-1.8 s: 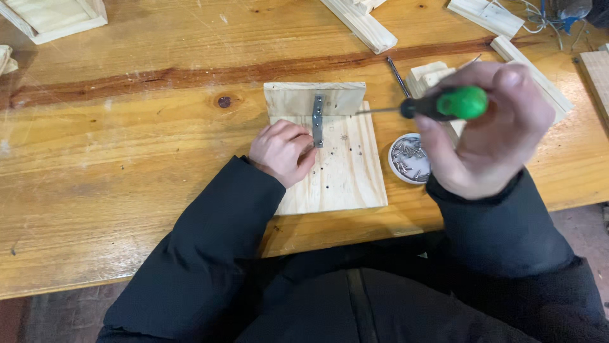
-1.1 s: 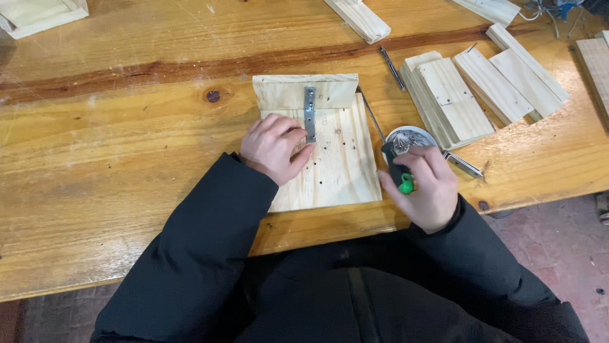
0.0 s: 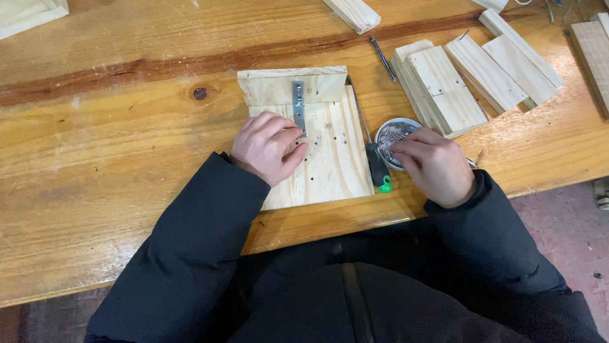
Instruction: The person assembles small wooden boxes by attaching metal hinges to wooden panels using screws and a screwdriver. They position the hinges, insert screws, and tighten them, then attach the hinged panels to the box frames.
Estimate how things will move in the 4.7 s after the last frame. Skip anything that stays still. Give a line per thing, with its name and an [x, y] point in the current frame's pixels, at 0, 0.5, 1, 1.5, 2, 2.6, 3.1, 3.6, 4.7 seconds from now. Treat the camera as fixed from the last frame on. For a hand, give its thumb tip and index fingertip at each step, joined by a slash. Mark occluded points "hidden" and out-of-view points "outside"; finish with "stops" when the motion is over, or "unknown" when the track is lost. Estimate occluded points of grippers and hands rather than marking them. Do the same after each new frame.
small silver screw: hidden hidden [322, 154] [320, 142] [301, 113] stops
left hand: [304, 145]/[299, 134] [311, 149]/[314, 131] [318, 153]/[324, 148] [311, 140]/[302, 131] [309, 153]/[295, 117] stops
right hand: [397, 151]/[394, 150] [384, 145]/[381, 146] [330, 149]/[328, 154] [328, 141]/[324, 142] [304, 111]/[305, 109] [305, 109]/[303, 112] [299, 110]/[310, 112] [299, 112]/[303, 112] [342, 114]/[350, 123]

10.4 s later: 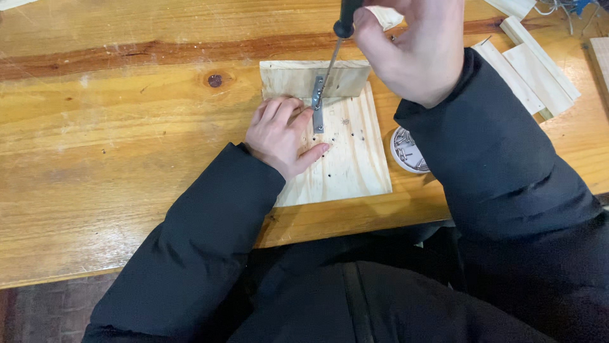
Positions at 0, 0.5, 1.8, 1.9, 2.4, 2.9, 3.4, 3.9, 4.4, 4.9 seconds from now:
green and black screwdriver: hidden [340, 35] [332, 40] [330, 42] [330, 45] [329, 45] [329, 46] [340, 47] [475, 71] [455, 129]
small silver screw: hidden [317, 108] [318, 108] [318, 107] [318, 108] [317, 109] [317, 109] [318, 108] [312, 78] [312, 78]
left hand: [327, 146]/[310, 112] [327, 147]/[310, 111] [327, 146]/[310, 112] [327, 145]/[310, 112] [327, 146]/[310, 111] [327, 147]/[310, 112] [328, 146]/[310, 111] [326, 146]/[309, 112] [333, 164]/[316, 118] [333, 203]/[342, 157]

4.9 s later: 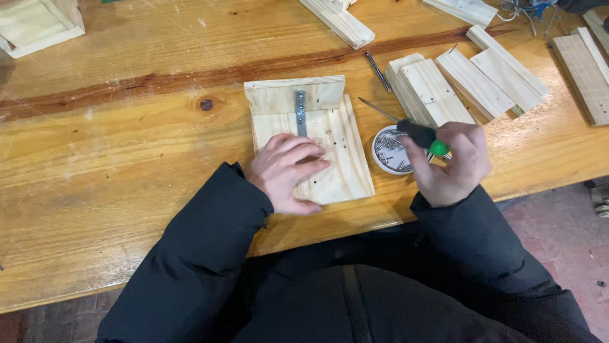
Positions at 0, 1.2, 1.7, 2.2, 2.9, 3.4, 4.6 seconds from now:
green and black screwdriver: [406, 128] [370, 157] [380, 157] stops
wooden base with upright panel and bracket: [310, 136] [297, 110] stops
small wooden panel with two drilled holes: [437, 98] [437, 98] [437, 98] [442, 93] [397, 136] [335, 174] [328, 194]
left hand: [320, 209]/[325, 165] [311, 172]/[305, 144] [324, 172]/[318, 154] [379, 173]/[375, 152] [369, 165]/[354, 111] [315, 197]/[317, 149] [319, 210]/[314, 175]
right hand: [404, 136]/[440, 136] [362, 174]/[373, 159] [425, 123]/[448, 107] [430, 129]/[465, 94] [398, 163]/[428, 118] [361, 195]/[361, 150] [405, 174]/[409, 155]

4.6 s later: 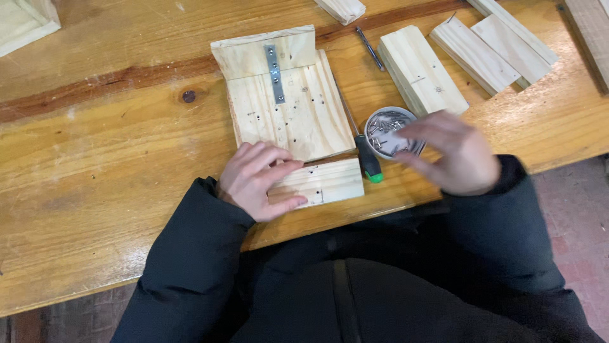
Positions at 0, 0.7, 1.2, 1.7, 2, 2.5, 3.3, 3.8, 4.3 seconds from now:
small wooden panel with two drilled holes: [317, 184] [317, 186] [317, 186] [317, 186] [317, 186] [314, 188] [310, 192] [310, 190] [305, 160]
metal L-shaped bracket: hidden [437, 136] [442, 135] [361, 166] [340, 172] [328, 187] [327, 190] [332, 184] [324, 152]
left hand: [306, 202]/[300, 166] [336, 157]/[328, 146] [325, 156]/[314, 148] [303, 160]/[301, 156] [294, 171]/[296, 166] [298, 184]/[295, 170] [306, 183]/[298, 173] [304, 178]/[300, 169] [288, 151]/[288, 140]
right hand: [396, 160]/[398, 140] [449, 140]/[448, 138] [459, 128]/[455, 128] [378, 161]/[379, 156] [351, 185]/[352, 175] [339, 198]/[338, 191] [333, 200]/[338, 197] [333, 196]/[338, 193] [332, 153]/[335, 157]

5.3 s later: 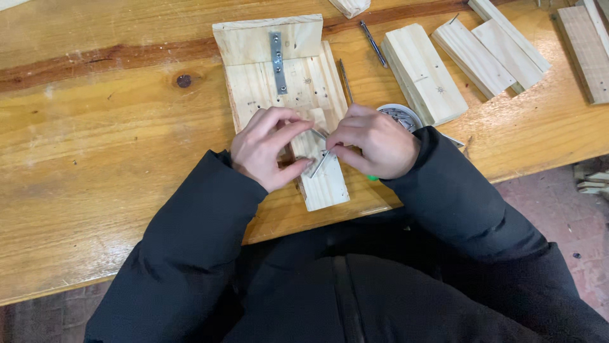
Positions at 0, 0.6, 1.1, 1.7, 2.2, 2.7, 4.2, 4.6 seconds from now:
left hand: [308, 160]/[309, 129] [300, 146]/[303, 145] [301, 153]/[307, 154] [304, 170]/[305, 159] [301, 167]/[304, 158] [305, 165]/[308, 158] stops
right hand: [329, 147]/[332, 150] [334, 153]/[336, 154] [332, 171]/[334, 152] [333, 163]/[336, 148] [334, 161]/[335, 148] [334, 161]/[336, 148] [379, 139]/[379, 138] [390, 132]/[387, 135]

